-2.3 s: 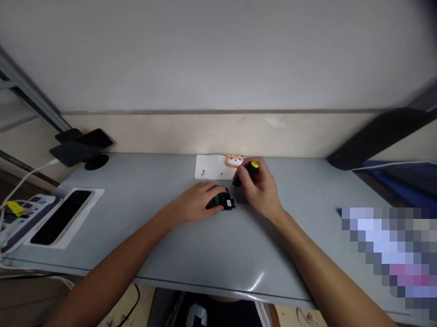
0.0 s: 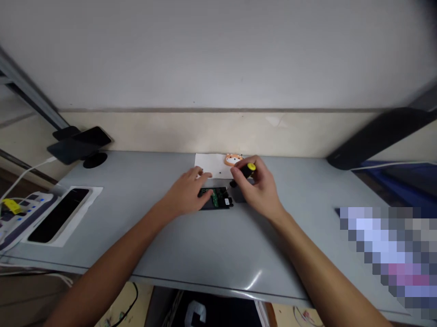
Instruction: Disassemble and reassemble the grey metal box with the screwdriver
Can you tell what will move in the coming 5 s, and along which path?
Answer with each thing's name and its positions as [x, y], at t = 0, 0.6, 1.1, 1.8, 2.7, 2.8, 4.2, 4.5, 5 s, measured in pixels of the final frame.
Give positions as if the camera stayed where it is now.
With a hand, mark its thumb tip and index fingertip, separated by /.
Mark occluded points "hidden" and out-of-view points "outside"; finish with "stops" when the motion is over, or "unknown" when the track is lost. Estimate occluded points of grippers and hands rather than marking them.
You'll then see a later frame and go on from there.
black and yellow screwdriver: [241, 176] [241, 174] [246, 174] [247, 174] [246, 177] [247, 178] [249, 173] [254, 175] [250, 175]
left hand: [209, 192]/[212, 180] [203, 191]/[207, 191] [224, 205]/[227, 190] [223, 209]/[224, 200] [222, 209]/[222, 199] [222, 209]/[221, 199] [225, 207]/[225, 199] [226, 207]/[227, 198] [224, 207]/[223, 198]
right hand: [234, 170]/[240, 171] [254, 156]/[233, 160] [260, 154]/[242, 163] [258, 154]/[243, 165] [254, 159]/[252, 168] [261, 154]/[252, 164] [252, 166]/[253, 169] [261, 156]/[258, 167] [258, 158]/[256, 170]

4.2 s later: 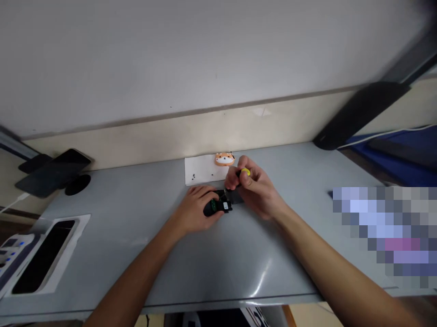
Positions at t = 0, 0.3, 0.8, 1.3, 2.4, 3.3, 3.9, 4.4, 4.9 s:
black and yellow screwdriver: [237, 179] [242, 179] [239, 179] [239, 181] [228, 173] [231, 175] [232, 170] [232, 169] [238, 160]
right hand: [239, 172]/[241, 173] [246, 159]/[246, 169] [244, 161]/[244, 173] [246, 161]/[236, 172] [236, 149]/[221, 160] [233, 152]/[233, 167] [240, 147]/[230, 160] [225, 159]/[230, 161] [240, 148]/[244, 154]

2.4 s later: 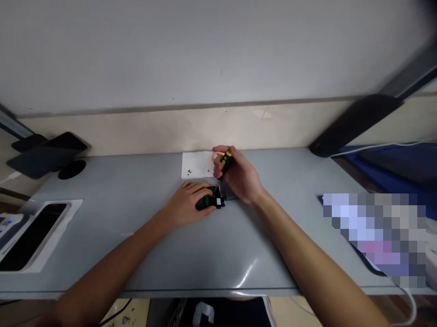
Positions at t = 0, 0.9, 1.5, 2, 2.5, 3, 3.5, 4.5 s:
black and yellow screwdriver: [225, 167] [227, 169] [228, 164] [229, 164] [236, 158] [234, 157] [232, 157] [224, 161]
tiny black screw: [208, 171] [208, 171] [208, 171] [208, 171] [208, 171] [208, 169] [209, 170] [195, 177]
left hand: [214, 206]/[215, 197] [214, 207]/[214, 196] [213, 206]/[215, 197] [214, 207]/[214, 198] [214, 207]/[214, 198] [213, 207]/[215, 198] [195, 182]/[200, 182] [193, 178]/[194, 177]
right hand: [234, 144]/[218, 154] [232, 147]/[230, 162] [239, 142]/[227, 155] [223, 154]/[227, 157] [238, 145]/[242, 152] [234, 149]/[240, 150] [233, 150]/[238, 151] [226, 150]/[228, 153]

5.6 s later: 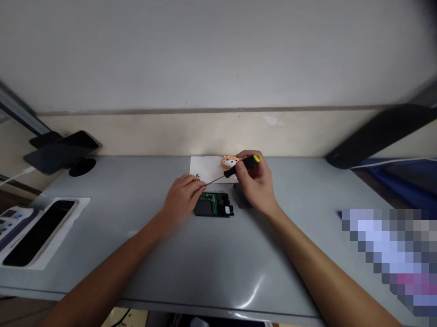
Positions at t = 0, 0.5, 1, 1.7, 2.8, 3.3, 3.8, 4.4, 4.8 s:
black and yellow screwdriver: [235, 170] [231, 173] [229, 174] [229, 176] [228, 179] [224, 182] [224, 181] [231, 175] [231, 173]
grey metal box shell: [249, 196] [260, 194] stops
tiny black screw: [205, 185] [208, 193] [204, 194] hidden hidden hidden hidden hidden hidden
left hand: [204, 187]/[206, 187] [197, 181]/[201, 186] [202, 186]/[202, 195] [204, 189]/[203, 197] stops
right hand: [237, 162]/[238, 160] [229, 165]/[230, 166] [227, 167]/[229, 167] [225, 169]/[227, 170] [226, 176]/[224, 174] [222, 181]/[219, 179] [222, 182]/[221, 179] [233, 166]/[231, 170] [234, 162]/[233, 170]

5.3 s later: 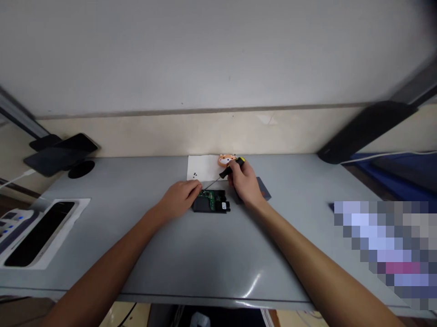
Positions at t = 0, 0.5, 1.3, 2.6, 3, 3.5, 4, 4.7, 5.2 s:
black and yellow screwdriver: [227, 171] [227, 170] [226, 172] [205, 173] [205, 176] [208, 177] [209, 173] stops
right hand: [229, 159]/[229, 167] [229, 159]/[230, 168] [229, 159]/[229, 166] [203, 156]/[195, 160] [201, 160]/[205, 169] [203, 158]/[212, 165] [213, 154]/[205, 161] [211, 154]/[216, 163] [215, 154]/[216, 164]

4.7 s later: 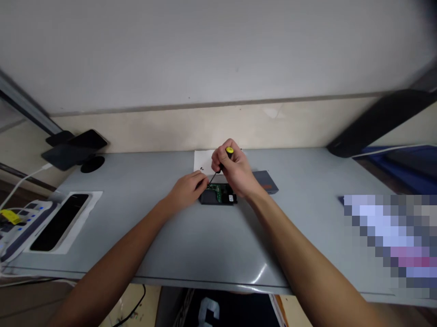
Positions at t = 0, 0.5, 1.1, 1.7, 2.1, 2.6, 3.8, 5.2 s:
black and yellow screwdriver: [221, 165] [220, 165] [222, 165] [224, 164] [220, 162] [221, 163] [224, 163] [240, 158]
right hand: [220, 146]/[224, 155] [224, 145]/[224, 156] [221, 146]/[227, 152] [230, 141]/[232, 149] [225, 140]/[219, 147] [226, 140]/[215, 151] [231, 138]/[220, 152] [238, 138]/[234, 149]

